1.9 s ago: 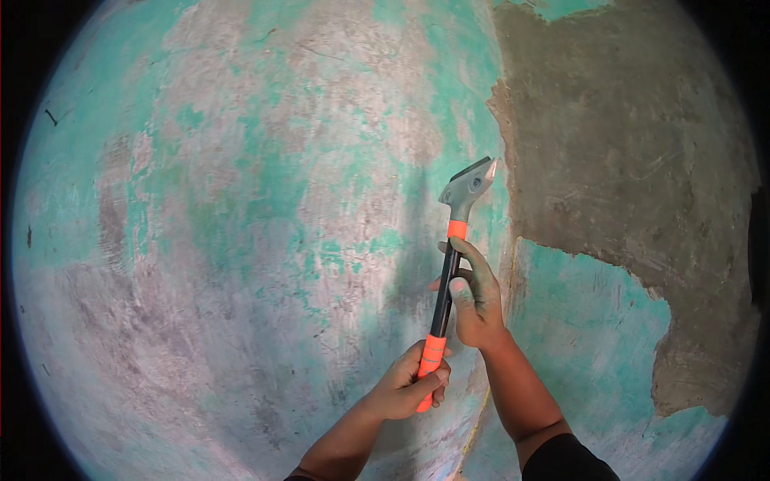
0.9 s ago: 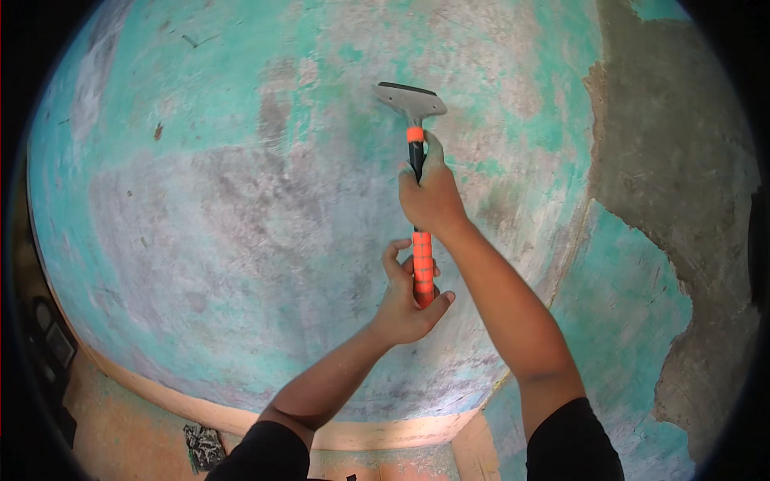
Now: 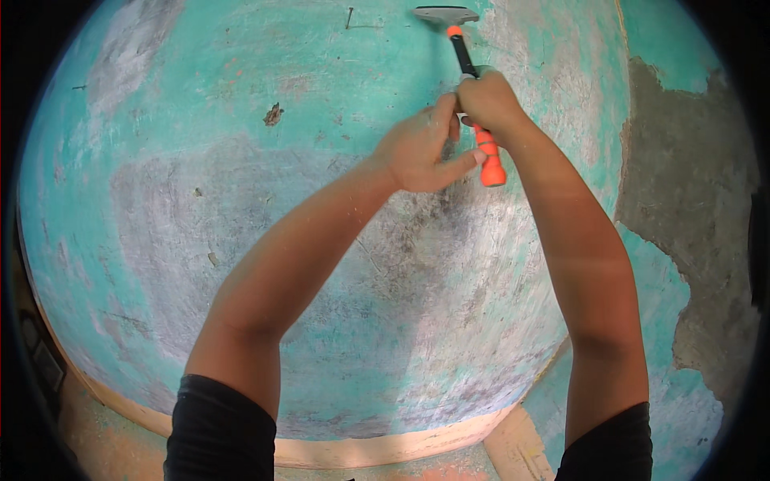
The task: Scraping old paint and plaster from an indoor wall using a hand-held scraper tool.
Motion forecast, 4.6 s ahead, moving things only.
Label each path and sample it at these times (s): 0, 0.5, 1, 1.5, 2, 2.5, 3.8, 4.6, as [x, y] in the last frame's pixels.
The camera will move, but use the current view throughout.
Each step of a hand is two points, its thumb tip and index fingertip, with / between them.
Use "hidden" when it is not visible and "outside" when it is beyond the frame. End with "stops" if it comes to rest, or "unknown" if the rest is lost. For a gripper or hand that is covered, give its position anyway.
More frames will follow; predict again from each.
wall scraper with orange and black handle: [474, 93] [496, 116] [498, 125] [489, 121] [492, 112] [493, 110] [498, 116] [494, 117]
left hand: [469, 155]/[452, 106] [386, 97]/[375, 53] [384, 105]/[375, 59] stops
right hand: [460, 87]/[461, 95] [483, 111]/[497, 101] [486, 122]/[492, 106] [502, 131]/[488, 96] [502, 117]/[485, 86] [503, 117]/[486, 84] [500, 121]/[490, 93] [500, 125]/[486, 89]

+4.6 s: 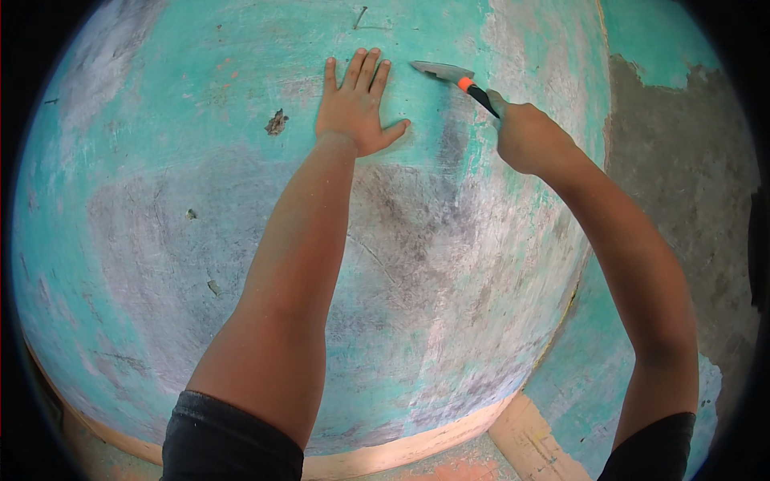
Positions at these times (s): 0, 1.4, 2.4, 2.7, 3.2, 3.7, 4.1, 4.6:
wall scraper with orange and black handle: [509, 124] [494, 118] [499, 125] [513, 127] [502, 137] [505, 138] [505, 128] [513, 130]
right hand: [516, 133]/[499, 96] [499, 117]/[486, 85] [505, 131]/[494, 101] [496, 125]/[495, 100] [499, 127]/[494, 113] [498, 130]/[491, 116] [498, 119]/[487, 113] [499, 119]/[493, 109]

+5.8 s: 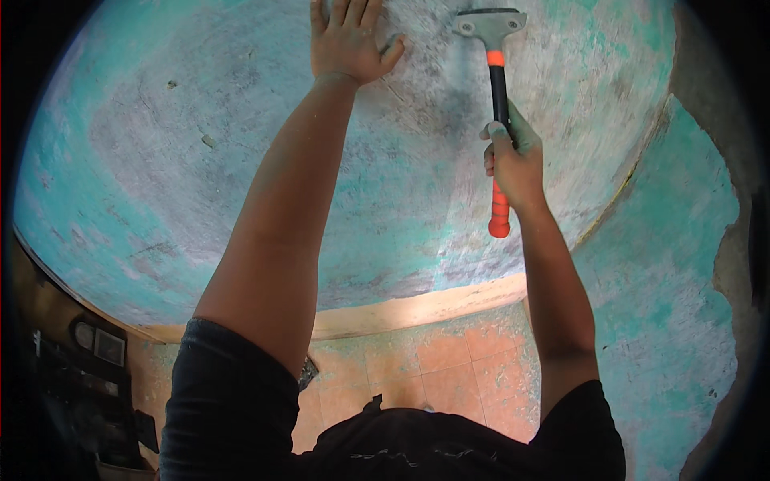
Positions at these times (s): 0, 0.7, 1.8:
wall scraper with orange and black handle: [500, 124] [468, 195] [451, 203]
left hand: [396, 35]/outside [410, 154]/[407, 115] [458, 259]/[462, 274]
right hand: [494, 127]/[496, 97] [464, 201]/[467, 182] [449, 142]/[437, 154]

